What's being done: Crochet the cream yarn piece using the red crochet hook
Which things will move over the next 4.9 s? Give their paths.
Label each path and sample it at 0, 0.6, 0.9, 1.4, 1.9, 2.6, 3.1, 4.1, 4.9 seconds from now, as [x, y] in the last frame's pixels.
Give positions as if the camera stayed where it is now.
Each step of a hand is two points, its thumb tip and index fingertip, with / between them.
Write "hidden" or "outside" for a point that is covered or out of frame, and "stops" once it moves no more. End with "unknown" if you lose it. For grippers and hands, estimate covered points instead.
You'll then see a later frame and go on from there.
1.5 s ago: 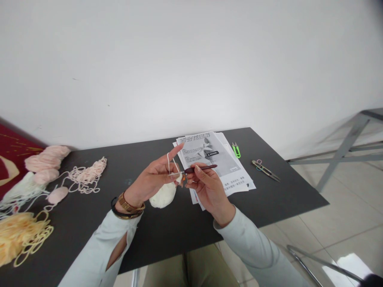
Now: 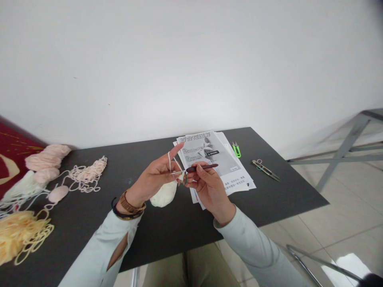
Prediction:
red crochet hook: [196, 169] [198, 167] [200, 168] [199, 168] [207, 169] [205, 185] [199, 170] [216, 170] [194, 199]
cream crochet piece: [181, 177] [182, 179] [179, 179] [180, 181] [182, 176] [180, 173] [175, 187] [175, 192] [178, 175]
left hand: [180, 173]/[182, 144] [178, 173]/[181, 142] [177, 174]/[180, 143] [179, 176]/[176, 140] [180, 173]/[174, 138] [179, 172]/[168, 136] [173, 182]/[176, 141] [174, 186]/[180, 147] [175, 174]/[165, 137]
right hand: [198, 166]/[194, 166] [203, 164]/[197, 164] [205, 165]/[200, 166] [202, 165]/[198, 166] [208, 167]/[205, 165] [197, 181]/[195, 176] [207, 167]/[198, 167] [219, 171]/[210, 173] [188, 209]/[187, 210]

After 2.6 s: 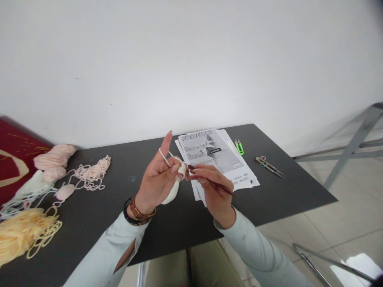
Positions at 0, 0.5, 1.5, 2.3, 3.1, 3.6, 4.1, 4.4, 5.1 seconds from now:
red crochet hook: [208, 181] [202, 166] [219, 166] [197, 195] [203, 188] [197, 185] [193, 184] [196, 186] [198, 192]
cream crochet piece: [183, 170] [178, 183] [178, 188] [181, 171] [181, 167] [181, 166] [180, 166] [181, 167] [185, 173]
left hand: [181, 168]/[170, 133] [175, 178]/[178, 138] [177, 181]/[182, 143] [178, 170]/[167, 133] [177, 168]/[163, 131] [177, 167]/[158, 130] [178, 167]/[157, 129] [177, 167]/[157, 128] [182, 172]/[172, 132]
right hand: [200, 177]/[197, 172] [210, 163]/[200, 163] [222, 166]/[213, 169] [191, 205]/[190, 205] [202, 192]/[189, 186] [198, 197]/[186, 190] [195, 197]/[185, 191] [199, 202]/[186, 191] [198, 211]/[190, 200]

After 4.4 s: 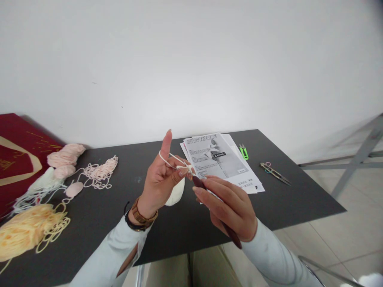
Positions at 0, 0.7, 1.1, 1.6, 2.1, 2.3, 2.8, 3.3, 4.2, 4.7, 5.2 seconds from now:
red crochet hook: [205, 190] [207, 196] [251, 199] [233, 167] [207, 164] [206, 163] [207, 165] [207, 164] [210, 179] [211, 171] [211, 170]
cream crochet piece: [190, 170] [194, 176] [195, 182] [196, 187] [191, 172] [186, 169] [177, 172] [183, 169] [191, 177] [185, 179] [179, 190]
left hand: [186, 170]/[168, 132] [191, 175]/[182, 136] [193, 182]/[188, 138] [193, 188]/[195, 145] [191, 177]/[185, 141] [189, 171]/[182, 140] [189, 169]/[189, 147] [192, 167]/[177, 144] [186, 172]/[189, 147] [180, 174]/[185, 143] [179, 179]/[190, 148]
right hand: [207, 205]/[196, 194] [208, 214]/[200, 202] [229, 195]/[221, 191] [235, 160]/[229, 164] [209, 159]/[204, 160] [206, 159]/[201, 160] [204, 161]/[200, 161] [206, 162]/[202, 160] [204, 178]/[200, 176] [211, 173]/[210, 167] [213, 171]/[212, 168]

